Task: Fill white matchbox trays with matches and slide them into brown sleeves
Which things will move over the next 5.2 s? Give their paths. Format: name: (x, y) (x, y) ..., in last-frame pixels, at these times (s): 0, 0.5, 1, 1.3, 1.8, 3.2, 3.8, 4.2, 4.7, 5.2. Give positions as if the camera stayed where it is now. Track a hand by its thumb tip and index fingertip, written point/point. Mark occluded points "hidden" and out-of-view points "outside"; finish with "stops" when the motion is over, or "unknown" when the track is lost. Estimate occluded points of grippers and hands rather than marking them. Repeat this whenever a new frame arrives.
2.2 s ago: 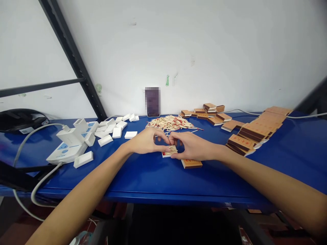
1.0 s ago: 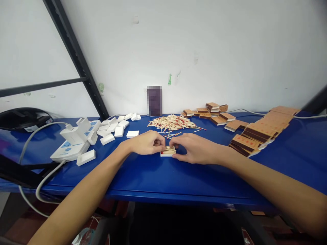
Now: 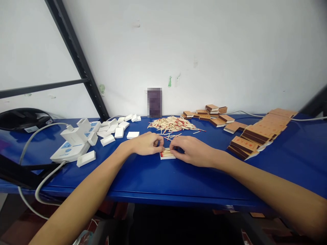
left hand: (164, 150)/(159, 151) (166, 145)/(162, 147) (156, 121)/(153, 129) (161, 123)/(157, 130) (163, 134)/(163, 137) (163, 138)/(166, 139) (160, 142)/(160, 145) (159, 139)/(160, 141) (151, 135)/(154, 134) (160, 139)/(164, 141)
right hand: (173, 151)/(172, 154) (180, 138)/(176, 137) (181, 134)/(176, 133) (180, 138)/(172, 136) (180, 139)/(176, 143) (178, 138)/(171, 140) (179, 141)/(172, 142) (176, 143)/(169, 145) (173, 142)/(167, 141) (170, 142)/(166, 141)

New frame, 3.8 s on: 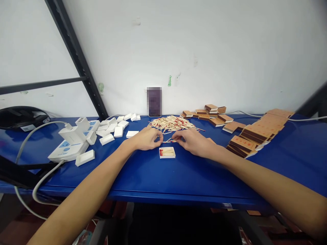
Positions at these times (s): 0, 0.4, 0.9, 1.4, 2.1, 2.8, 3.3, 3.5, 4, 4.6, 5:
few red-tipped matches: (170, 140) (169, 142) (168, 141) (166, 140) (168, 133) (165, 134) (166, 137) hidden hidden hidden hidden
left hand: (159, 142)/(160, 145) (159, 139)/(159, 140) (151, 135)/(153, 133) (160, 139)/(164, 140) (159, 141)/(165, 140) (157, 139)/(159, 135) (163, 140)/(166, 138) (156, 142)/(162, 141) (157, 142)/(160, 144) stops
right hand: (178, 140)/(172, 141) (175, 142)/(168, 144) (173, 141)/(167, 140) (170, 141)/(166, 140) (173, 138)/(172, 137) (173, 153)/(174, 143) (171, 152)/(170, 142) (171, 152)/(165, 144) (171, 152)/(165, 147) stops

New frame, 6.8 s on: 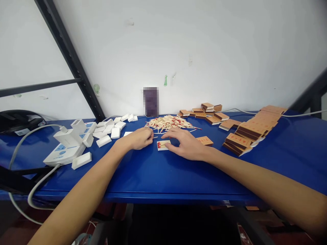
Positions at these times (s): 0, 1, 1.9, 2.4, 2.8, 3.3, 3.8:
brown matchbox sleeve: (205, 141) (205, 141) (197, 142) (179, 144) (179, 145) (176, 144) (176, 144)
left hand: (151, 139)/(151, 141) (165, 138)/(166, 141) (166, 146)/(160, 145) (166, 153)/(162, 144) (166, 151)/(164, 145) (169, 155)/(167, 145) (172, 153)/(174, 135)
right hand: (166, 144)/(162, 140) (168, 150)/(161, 130) (197, 144)/(191, 139) (180, 149)/(173, 143) (178, 150)/(170, 141) (175, 151)/(168, 142) (174, 147)/(171, 145)

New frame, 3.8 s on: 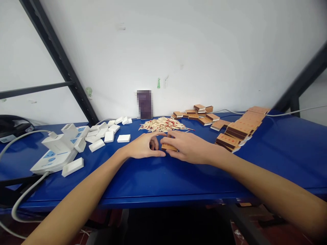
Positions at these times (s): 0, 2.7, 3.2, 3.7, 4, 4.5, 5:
empty white matchbox tray: (124, 138) (124, 137) (136, 141) (138, 142) (142, 134) (163, 157) (164, 158)
brown matchbox sleeve: (213, 117) (213, 117) (203, 116) (194, 115) (182, 150) (189, 145) (189, 145)
left hand: (167, 156)/(168, 138) (130, 131)/(130, 130) (144, 139)/(145, 136) (143, 147)/(144, 137) (147, 133)/(147, 132) (167, 161)/(163, 153) (159, 138)/(155, 143)
right hand: (168, 150)/(165, 148) (176, 157)/(167, 149) unknown

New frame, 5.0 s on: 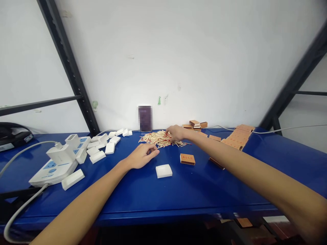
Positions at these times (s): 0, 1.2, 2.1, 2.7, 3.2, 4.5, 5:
empty white matchbox tray: (164, 171) (164, 171) (164, 171) (164, 171) (164, 171) (165, 173) (166, 182)
left hand: (159, 151)/(155, 156) (151, 145)/(151, 150) (155, 157)/(157, 159) (158, 154)/(158, 154) (158, 157)/(158, 159) (156, 157)/(158, 158) (152, 154)/(158, 157)
right hand: (171, 143)/(166, 135) (161, 154)/(156, 149) (169, 155)/(165, 156) (168, 155)/(168, 157) (167, 157)/(166, 159) (165, 178)/(167, 168) (169, 176)/(171, 170)

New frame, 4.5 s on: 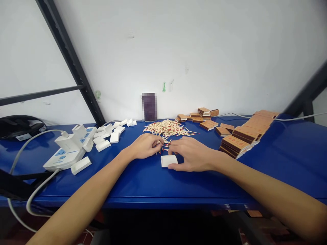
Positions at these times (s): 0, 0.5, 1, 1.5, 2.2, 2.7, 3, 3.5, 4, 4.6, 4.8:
empty white matchbox tray: (169, 161) (170, 171) stops
small bunch of red-tipped matches: hidden hidden hidden (170, 146) (170, 149) (172, 153) (171, 156) stops
left hand: (160, 146)/(162, 147) (156, 143)/(162, 146) (155, 147)/(161, 150) (160, 146)/(162, 146) (162, 153)/(171, 150) (159, 148)/(159, 150) (157, 142)/(158, 145) (152, 146)/(157, 148) stops
right hand: (169, 166)/(171, 157) (173, 165)/(175, 159) (179, 146)/(180, 148) (171, 149)/(172, 148) (173, 147)/(171, 148) (177, 153)/(177, 154) (175, 147)/(172, 148) (175, 145)/(175, 147) (167, 147)/(167, 149) (164, 149)/(163, 150) (165, 148)/(166, 150)

